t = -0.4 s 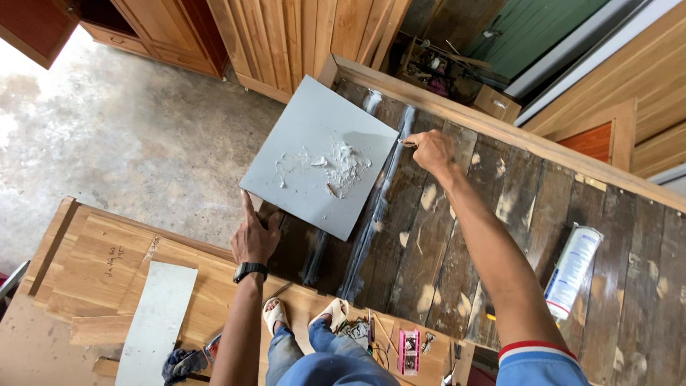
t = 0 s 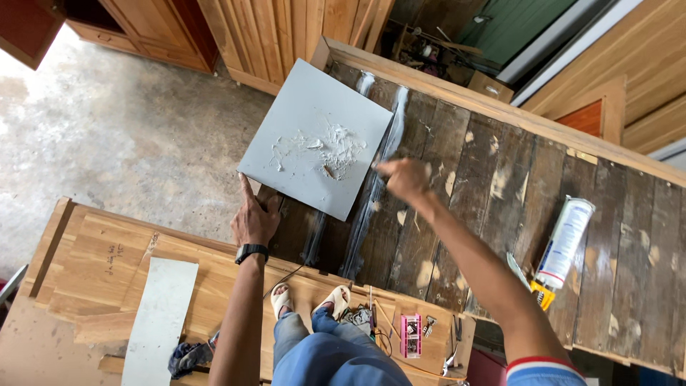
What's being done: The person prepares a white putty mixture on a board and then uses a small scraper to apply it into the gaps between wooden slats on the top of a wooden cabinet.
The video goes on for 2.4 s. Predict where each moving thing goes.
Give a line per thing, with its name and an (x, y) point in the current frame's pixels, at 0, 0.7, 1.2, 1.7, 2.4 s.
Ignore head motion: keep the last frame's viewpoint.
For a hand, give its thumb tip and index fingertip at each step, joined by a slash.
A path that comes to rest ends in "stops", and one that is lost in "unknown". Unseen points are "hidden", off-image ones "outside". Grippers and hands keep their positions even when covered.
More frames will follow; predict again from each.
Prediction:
small putty scraper: (378, 168) (371, 141) (350, 121) (353, 128) (450, 116)
left hand: (273, 202)/(240, 178) (275, 202)/(250, 176) (284, 199)/(253, 176) stops
right hand: (392, 176)/(374, 177) (370, 149)/(363, 142) (354, 124)/(343, 124) (353, 127)/(344, 127) (444, 119)/(455, 106)

